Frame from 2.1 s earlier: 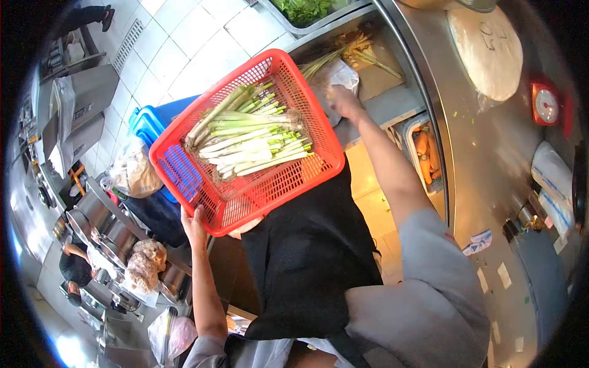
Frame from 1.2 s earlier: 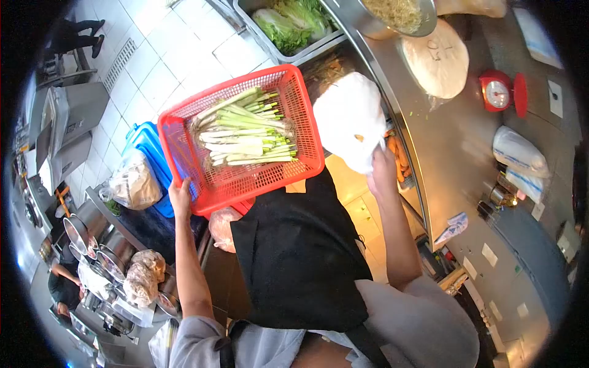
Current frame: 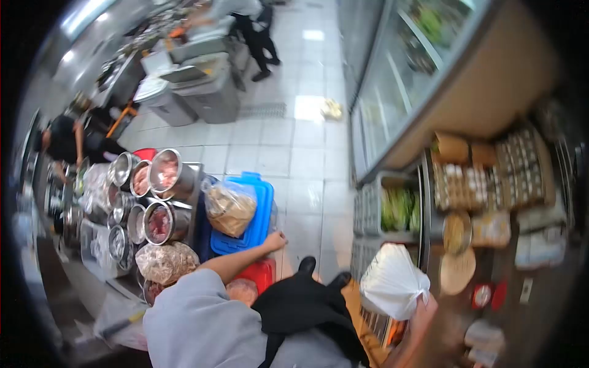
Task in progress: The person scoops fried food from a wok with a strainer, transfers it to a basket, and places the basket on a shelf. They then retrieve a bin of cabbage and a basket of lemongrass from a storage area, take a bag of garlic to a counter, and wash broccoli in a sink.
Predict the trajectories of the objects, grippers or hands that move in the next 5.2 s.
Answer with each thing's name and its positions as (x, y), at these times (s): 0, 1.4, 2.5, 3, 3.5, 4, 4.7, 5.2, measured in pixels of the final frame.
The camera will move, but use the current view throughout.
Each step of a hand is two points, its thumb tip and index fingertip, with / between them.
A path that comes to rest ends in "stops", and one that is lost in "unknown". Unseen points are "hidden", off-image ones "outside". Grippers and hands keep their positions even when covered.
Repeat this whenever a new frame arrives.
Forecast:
white plastic bag of garlic: (394, 282) (242, 89) (156, 70) (128, 76) (104, 78) (101, 79) (112, 75) (118, 49)
left hand: (289, 242)/(284, 238) (238, 74)/(232, 68) (140, 75)/(142, 76) (110, 83)/(112, 82) (90, 79)/(91, 78) (92, 77)/(93, 77) (108, 71)/(108, 70) (113, 46)/(113, 46)
right hand: (418, 295)/(416, 293) (235, 63)/(238, 63) (142, 58)/(146, 62) (124, 64)/(125, 65) (110, 59)/(110, 62) (106, 68)/(105, 70) (120, 65)/(120, 65) (161, 38)/(163, 40)

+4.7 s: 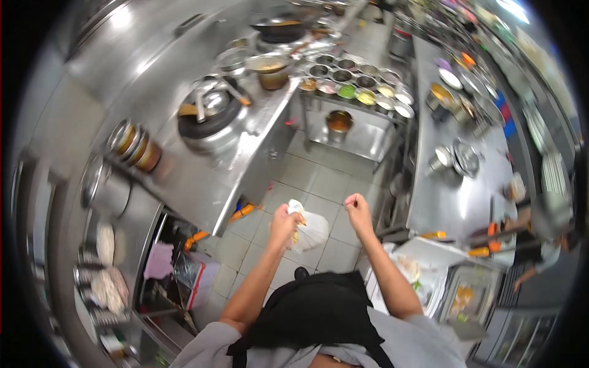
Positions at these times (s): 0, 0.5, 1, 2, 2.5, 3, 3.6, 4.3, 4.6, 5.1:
white plastic bag of garlic: (308, 230) (350, 148) (419, 118) (441, 171) stops
left hand: (301, 217)/(300, 211) (345, 118)/(342, 113) (428, 93)/(429, 92) (444, 122)/(442, 128) (442, 116)/(445, 122) (432, 198)/(428, 208) (266, 294)/(265, 295) (157, 343)/(158, 343) (145, 346)/(147, 347) (137, 362)/(139, 361)
right hand: (346, 209)/(343, 204) (433, 166)/(430, 168) (444, 154)/(443, 155) (437, 197)/(436, 201) (423, 167)/(431, 171) (342, 238)/(340, 242) (233, 258)/(233, 258) (157, 323)/(158, 324) (141, 358)/(142, 357) outside

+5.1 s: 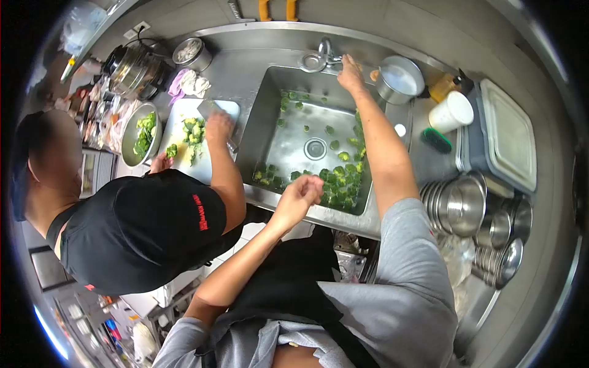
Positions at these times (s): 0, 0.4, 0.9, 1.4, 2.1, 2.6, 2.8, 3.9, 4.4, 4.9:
left hand: (319, 187)/(321, 185) (313, 96)/(316, 97) (315, 59)/(323, 61) (327, 72)/(323, 77) (320, 65)/(323, 66) (321, 63)/(324, 67) (320, 67)/(323, 71) (333, 121)/(324, 116) (296, 238)/(297, 221) (204, 319)/(203, 312)
right hand: (341, 72)/(345, 55) (326, 69)/(322, 67) (315, 64)/(311, 62) (341, 63)/(342, 66) (342, 61)/(342, 64) (331, 68)/(333, 68) (313, 70)/(309, 70) (340, 59)/(337, 62) (328, 152)/(331, 147) (239, 276)/(242, 275)

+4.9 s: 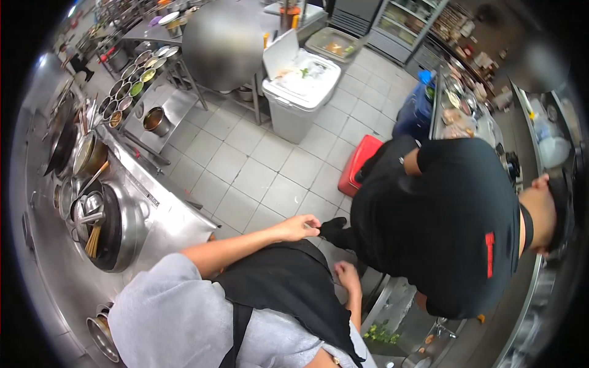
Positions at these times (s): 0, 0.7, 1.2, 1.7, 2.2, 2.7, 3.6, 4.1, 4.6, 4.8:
white plastic bag of garlic: (225, 33) (225, 33) (225, 33) (228, 35) (230, 33) (229, 4) (233, 24) (225, 14) (234, 19) (233, 19)
left hand: (318, 236)/(318, 228) (259, 103)/(260, 100) (245, 63)/(246, 65) (235, 45)/(233, 51) (239, 42)/(239, 45) (218, 15)/(221, 17) (219, 18)/(223, 24) (215, 5)/(221, 7) (224, 14)/(226, 12) (219, 8)/(221, 7)
right hand: (337, 266)/(336, 268) (285, 121)/(287, 119) (318, 149)/(318, 151) (269, 167)/(266, 168) (270, 154)/(267, 158) (243, 26)/(247, 25) (260, 16)/(264, 17) (226, 22)/(230, 20) (227, 28)/(232, 27) (240, 26)/(249, 20)

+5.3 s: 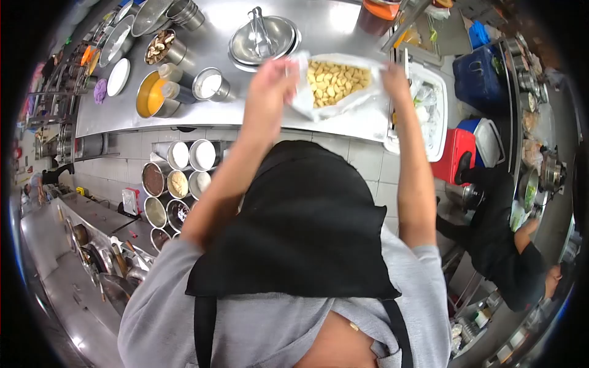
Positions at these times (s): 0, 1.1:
left hand: (294, 69)/(293, 59) (299, 75)/(288, 78)
right hand: (378, 70)/(379, 61) (371, 87)/(373, 85)

